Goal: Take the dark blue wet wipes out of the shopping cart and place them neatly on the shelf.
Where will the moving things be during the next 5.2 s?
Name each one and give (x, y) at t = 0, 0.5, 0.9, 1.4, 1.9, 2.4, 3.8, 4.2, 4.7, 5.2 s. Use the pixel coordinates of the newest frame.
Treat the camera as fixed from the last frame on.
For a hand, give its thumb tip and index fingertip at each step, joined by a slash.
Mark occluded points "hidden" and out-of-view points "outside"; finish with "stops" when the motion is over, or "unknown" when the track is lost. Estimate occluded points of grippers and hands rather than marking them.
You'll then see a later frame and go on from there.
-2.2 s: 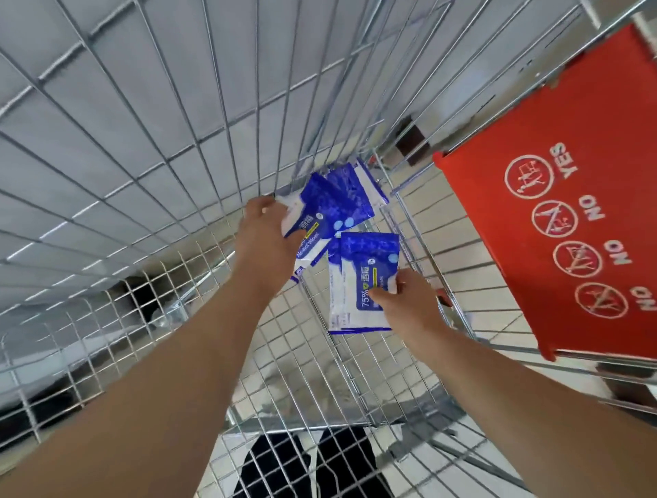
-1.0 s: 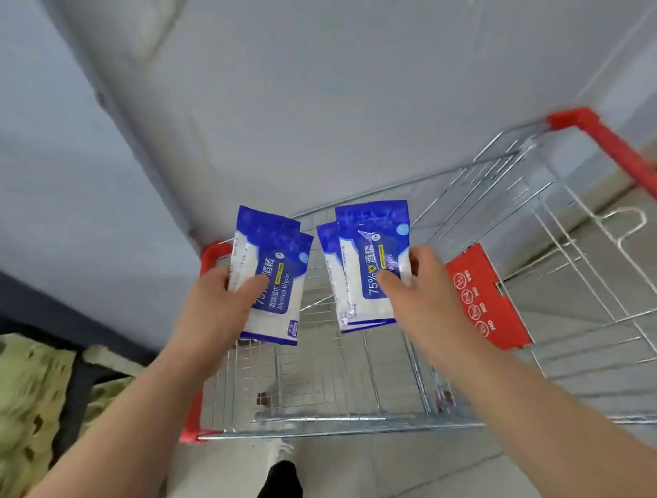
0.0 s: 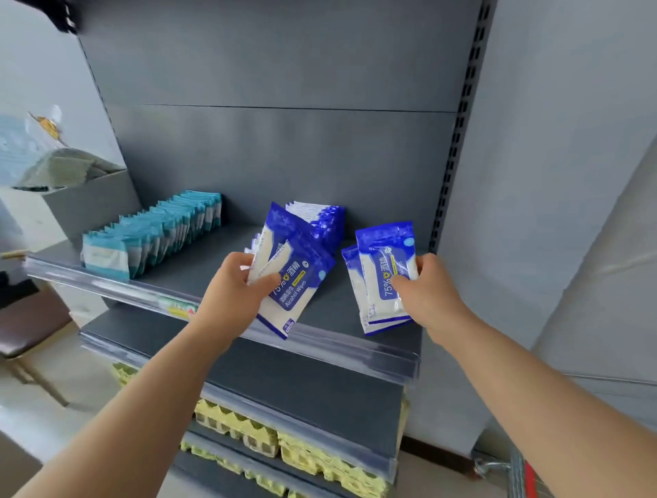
bunch of dark blue wet wipe packs: (289, 270) (260, 276) (256, 280) (256, 268) (250, 271) (239, 259) (253, 253) stops
bunch of dark blue wet wipe packs: (382, 276) (347, 249) (356, 266) (312, 267) (305, 267) (291, 261) (254, 285) (251, 286) (252, 290) (258, 273)
left hand: (278, 271)/(263, 261) (256, 270)/(255, 254) (255, 274)/(251, 257) (260, 259)/(249, 235) (255, 259)/(241, 257) (260, 278)/(255, 275) (241, 269)/(249, 248) (240, 286)/(243, 248) (235, 299)/(250, 248) (250, 273)/(248, 231)
right hand: (393, 275)/(402, 268) (355, 245)/(368, 243) (360, 259)/(376, 262) (320, 270)/(332, 264) (312, 268)/(325, 267) (299, 263)/(311, 268) (259, 294)/(282, 262) (258, 296)/(288, 261) (253, 305)/(286, 253) (264, 283)/(304, 235)

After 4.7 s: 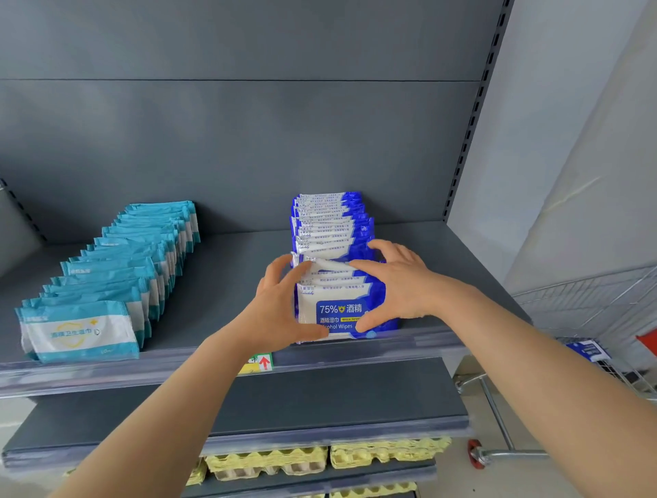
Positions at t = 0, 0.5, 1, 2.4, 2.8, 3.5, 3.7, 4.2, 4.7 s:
bunch of dark blue wet wipe packs: (346, 309) (340, 288) (344, 308) (341, 308) (341, 308) (341, 308) (341, 308) (340, 301) (338, 309)
left hand: (328, 327)/(311, 261) (326, 290)/(295, 241) (328, 307)/(314, 267) (293, 226)/(280, 233) (294, 218)/(301, 230) (303, 199)/(306, 205) (302, 200)/(294, 215) (327, 308)/(311, 249) (326, 296)/(308, 248)
right hand: (355, 327)/(351, 256) (350, 298)/(366, 231) (354, 323)/(349, 256) (364, 224)/(382, 212) (360, 213)/(359, 208) (340, 201)/(340, 205) (345, 200)/(353, 205) (351, 305)/(352, 242) (363, 296)/(370, 242)

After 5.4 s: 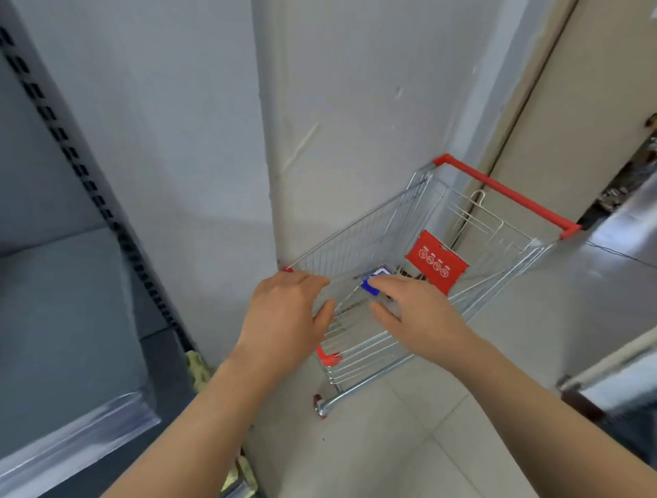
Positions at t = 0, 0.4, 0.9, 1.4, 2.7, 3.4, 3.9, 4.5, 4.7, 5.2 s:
dark blue wet wipe pack: (376, 279) (376, 279) (376, 279) (382, 278) (356, 263) (298, 248) outside outside outside outside
dark blue wet wipe pack: hidden hidden (379, 285) (379, 285) (382, 255) (323, 221) outside outside outside outside
left hand: (332, 302)/(324, 293) (393, 253)/(388, 248) (373, 263)/(371, 264) (375, 283)/(370, 282) (346, 266)/(343, 263) (273, 237)/(266, 238) outside outside outside outside
right hand: (373, 302)/(370, 288) (432, 256)/(429, 254) (408, 263)/(407, 260) (395, 283)/(394, 280) (384, 246)/(383, 253) (328, 205)/(319, 205) outside outside outside outside

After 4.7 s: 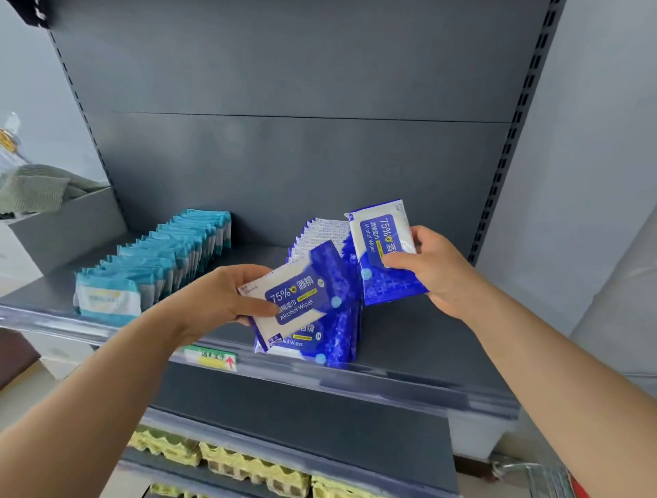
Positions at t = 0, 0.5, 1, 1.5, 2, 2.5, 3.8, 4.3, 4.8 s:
dark blue wet wipe pack: (296, 295) (300, 323) (270, 316) (273, 310) (300, 306) stops
dark blue wet wipe pack: (387, 253) (347, 304) (317, 329) (311, 329) (300, 329) (296, 336) stops
left hand: (281, 316)/(289, 287) (285, 316)/(283, 290) (265, 299)/(268, 310) (282, 330)/(268, 305) (276, 336)/(276, 311) (275, 313)/(276, 291) (305, 234)/(312, 245) (312, 223)/(321, 233) (299, 233)/(292, 232)
right hand: (379, 259)/(386, 242) (347, 320)/(348, 298) (319, 334)/(319, 315) (313, 334)/(328, 304) (312, 346)/(323, 282) (312, 332)/(341, 279) (348, 240)/(365, 240) (343, 227)/(355, 229) (338, 239)/(366, 239)

